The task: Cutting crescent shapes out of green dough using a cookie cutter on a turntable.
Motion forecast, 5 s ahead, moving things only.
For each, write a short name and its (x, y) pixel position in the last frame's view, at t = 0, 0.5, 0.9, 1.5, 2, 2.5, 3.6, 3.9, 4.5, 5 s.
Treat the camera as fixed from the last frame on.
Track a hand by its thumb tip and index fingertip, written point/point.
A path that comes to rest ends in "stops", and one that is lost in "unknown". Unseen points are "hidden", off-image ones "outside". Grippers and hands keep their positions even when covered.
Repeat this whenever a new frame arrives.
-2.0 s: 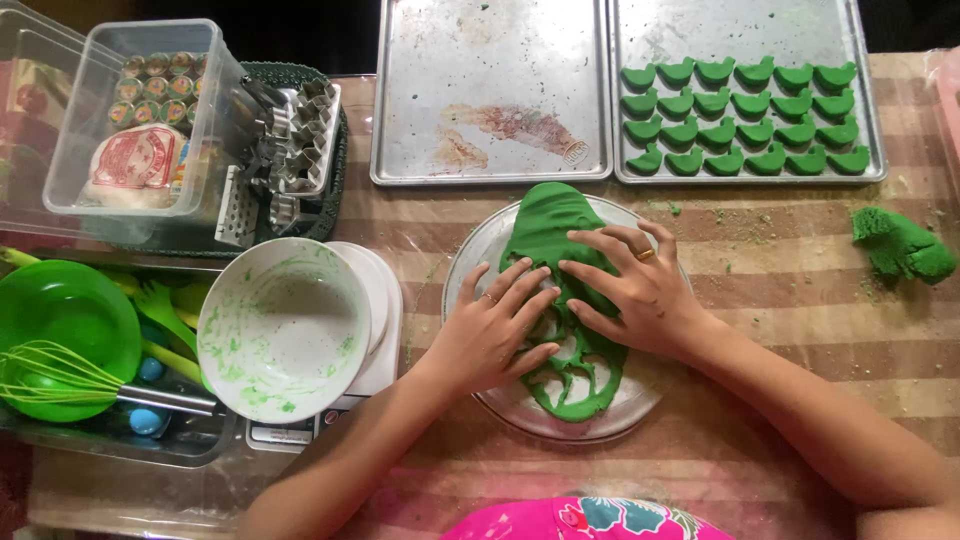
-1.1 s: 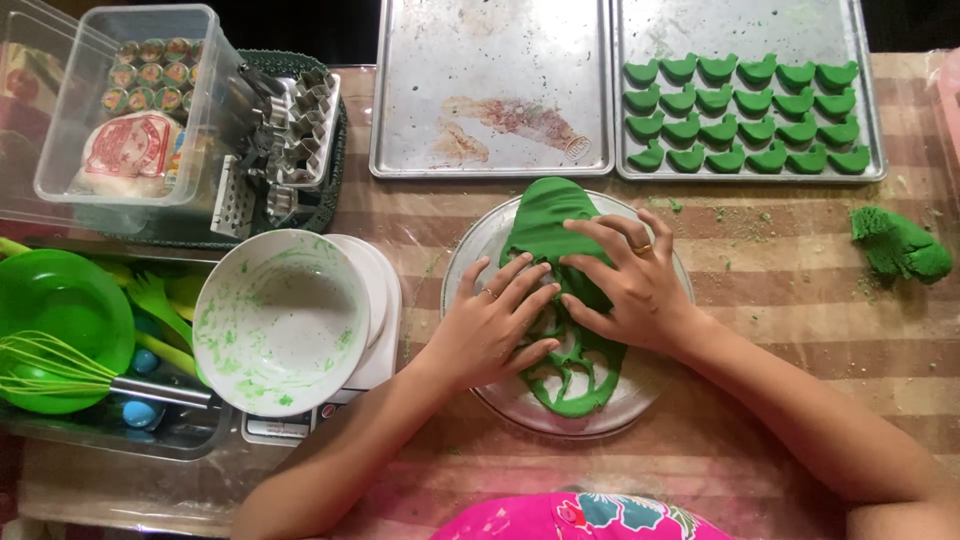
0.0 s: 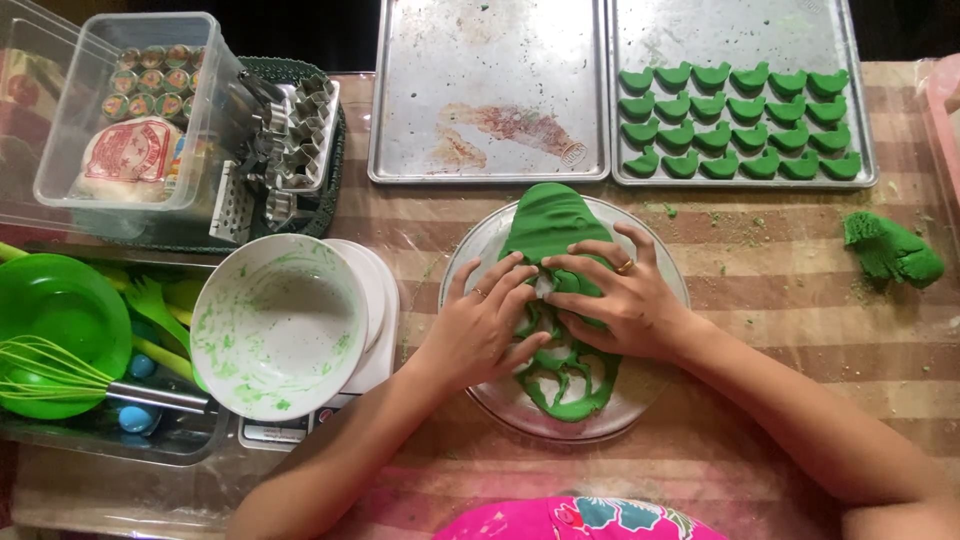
right hand: (563, 310)/(551, 300) (562, 311)/(554, 305) (559, 311)/(549, 298) (560, 309)/(550, 295) (562, 308)/(555, 304) (560, 307)/(548, 297) (561, 302)/(555, 294) (555, 299)/(559, 294) (552, 300)/(561, 271) (554, 303)/(565, 227)

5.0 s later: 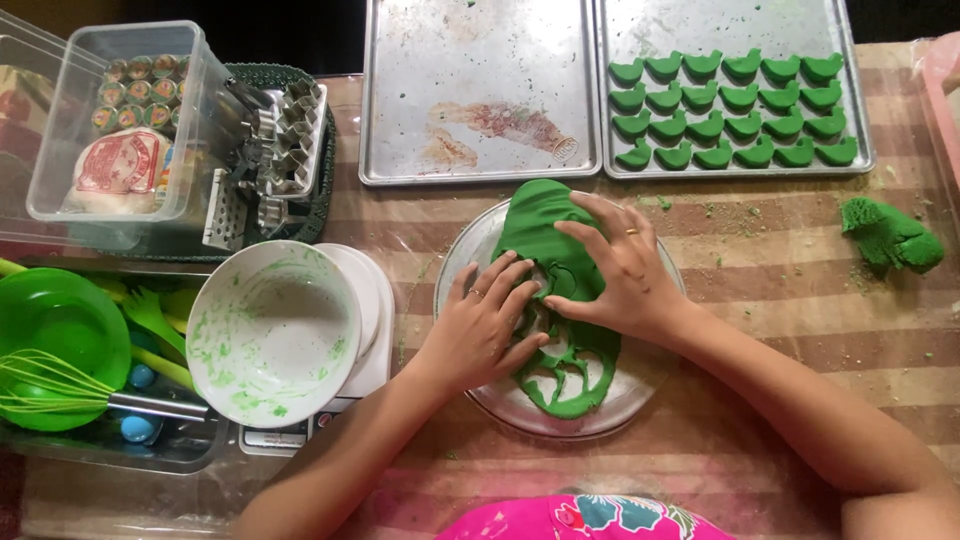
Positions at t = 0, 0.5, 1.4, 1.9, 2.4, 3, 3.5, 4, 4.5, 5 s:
right hand: (548, 300)/(556, 224) (546, 298)/(553, 231) (546, 299)/(559, 236) (545, 298)/(559, 240) (546, 296)/(559, 275) (547, 296)/(559, 278) (548, 296)/(560, 279) (546, 295)/(558, 235) (549, 301)/(570, 210) (549, 300)/(567, 224)

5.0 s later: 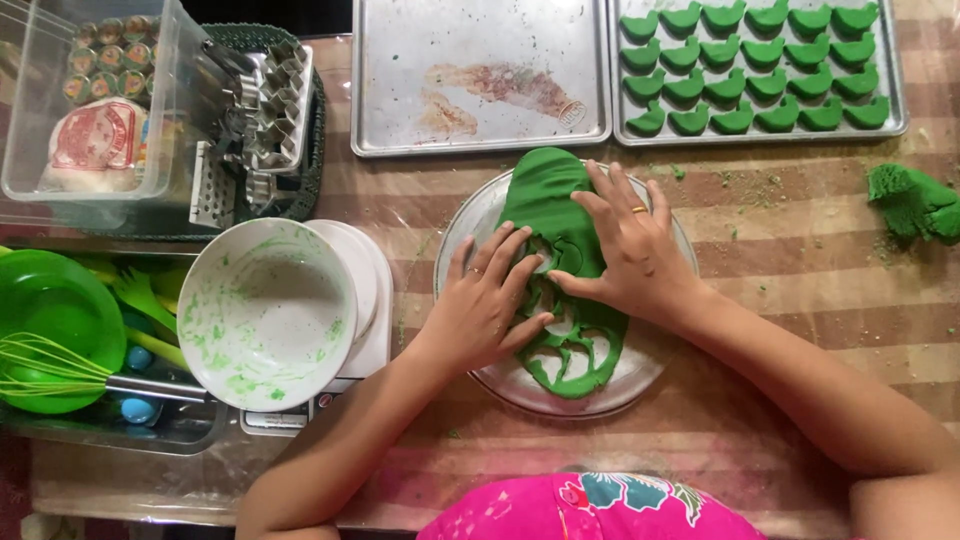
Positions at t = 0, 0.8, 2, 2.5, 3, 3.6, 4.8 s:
right hand: (553, 276)/(572, 195) (549, 273)/(563, 237) (552, 272)/(551, 238) (553, 272)/(551, 236) (556, 267)/(558, 238) stops

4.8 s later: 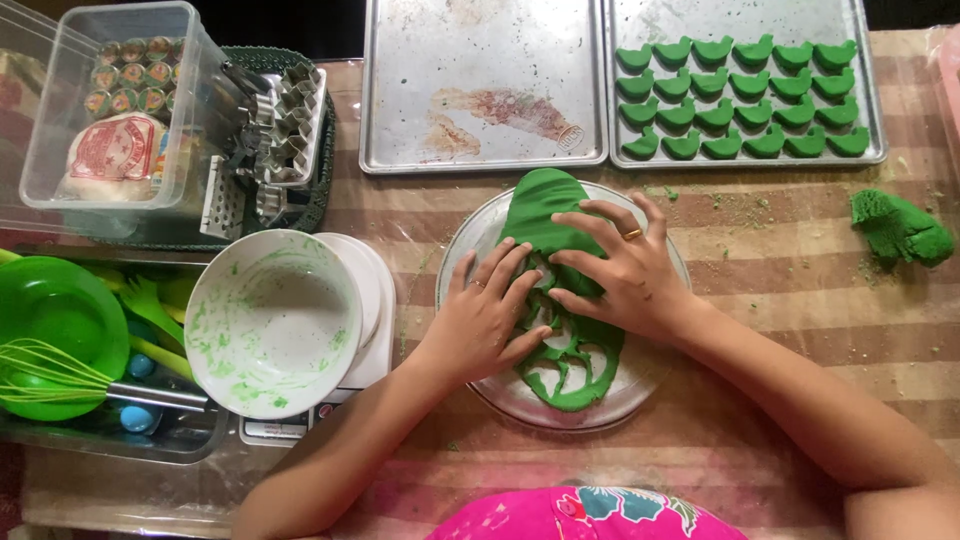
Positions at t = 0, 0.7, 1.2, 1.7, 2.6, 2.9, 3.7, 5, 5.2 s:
small metal crescent cookie cutter: (547, 274) (547, 274) (549, 273) (548, 274) (549, 274) (550, 274) (548, 274) (564, 300) (563, 325)
left hand: (549, 332)/(539, 275) (549, 332)/(539, 275) (549, 331)/(538, 276) (549, 331)/(539, 276) (549, 331)/(539, 276) (549, 331)/(539, 276) (549, 333)/(553, 280) (561, 340)/(557, 281) (556, 352)/(557, 284)
right hand: (550, 288)/(561, 258) (552, 291)/(559, 259) (552, 287)/(560, 258) (552, 294)/(562, 257) (559, 283)/(562, 254) (555, 285)/(564, 252) (555, 293)/(560, 253) (560, 332)/(561, 281) (569, 339)/(562, 304)

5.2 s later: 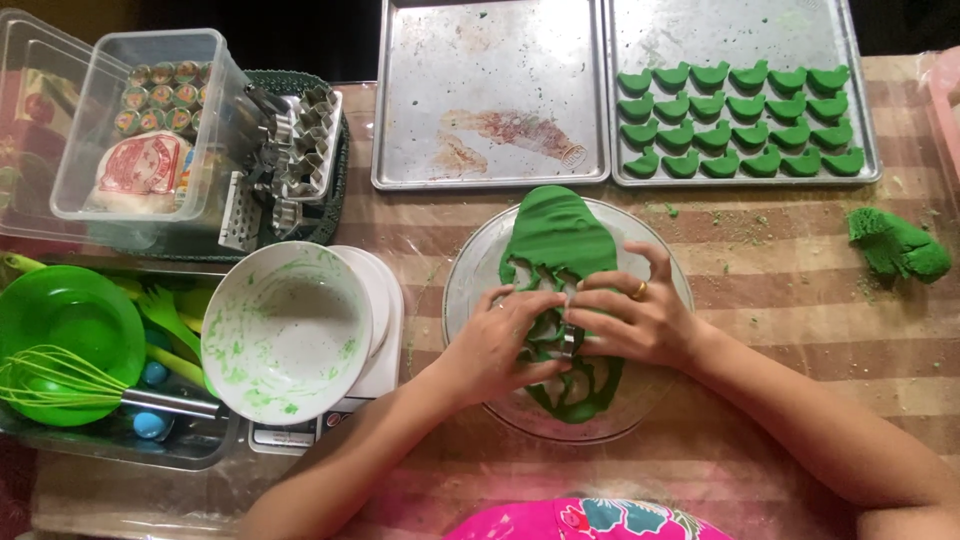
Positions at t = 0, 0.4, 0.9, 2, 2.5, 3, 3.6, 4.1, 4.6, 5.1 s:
small metal crescent cookie cutter: (569, 336) (564, 349) (555, 346) (563, 365) (563, 364) (561, 342) (557, 327) (555, 322) stops
green dough crescent piece: hidden hidden hidden (555, 367) (556, 367) (552, 345) hidden hidden hidden hidden
left hand: (561, 363)/(563, 296) (560, 373)/(566, 308) (555, 368)/(562, 314) (568, 397)/(575, 336) (567, 395)/(570, 340) (556, 365)/(560, 318) (552, 352)/(548, 307) (550, 341)/(544, 296) stops
right hand: (574, 349)/(567, 315) (560, 360)/(565, 334) (561, 352)/(559, 338) (570, 360)/(571, 348) (573, 368)/(568, 349) (561, 354)/(562, 330) (563, 332)/(554, 325) (563, 322)/(558, 320) stops

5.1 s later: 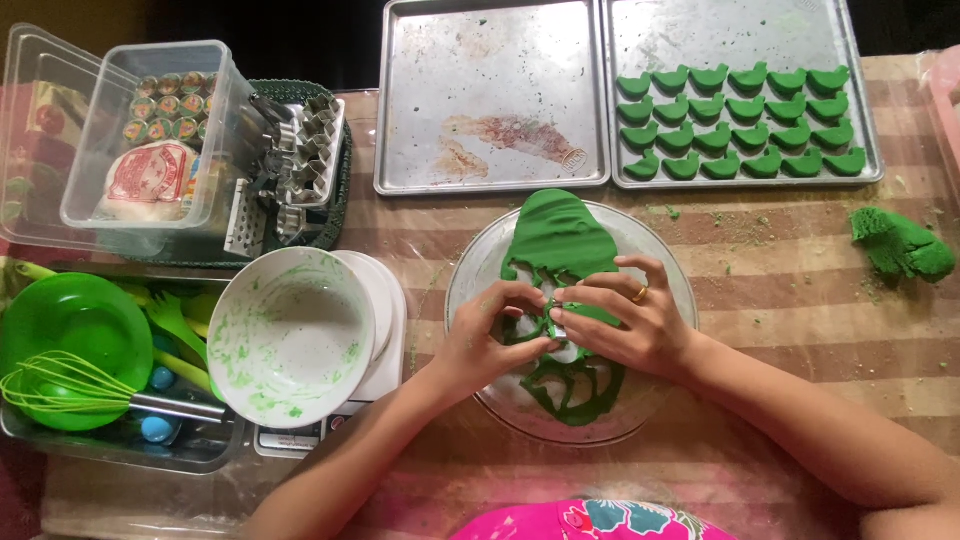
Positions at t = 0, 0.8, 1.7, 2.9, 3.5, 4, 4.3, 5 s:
small metal crescent cookie cutter: (557, 322) (556, 321) (558, 324) (558, 300) (554, 317) stops
green dough crescent piece: hidden hidden hidden (534, 300) (547, 327) (552, 326) stops
left hand: (553, 344)/(541, 299) (552, 342)/(546, 292) (553, 350)/(546, 291) (533, 312)/(525, 262) (550, 332)/(550, 317) (545, 329)/(548, 318) stops
right hand: (565, 321)/(558, 319) (563, 320)/(557, 316) (566, 324)/(558, 314) (559, 324)/(559, 285) (561, 330)/(557, 308) (562, 323)/(565, 318) stops

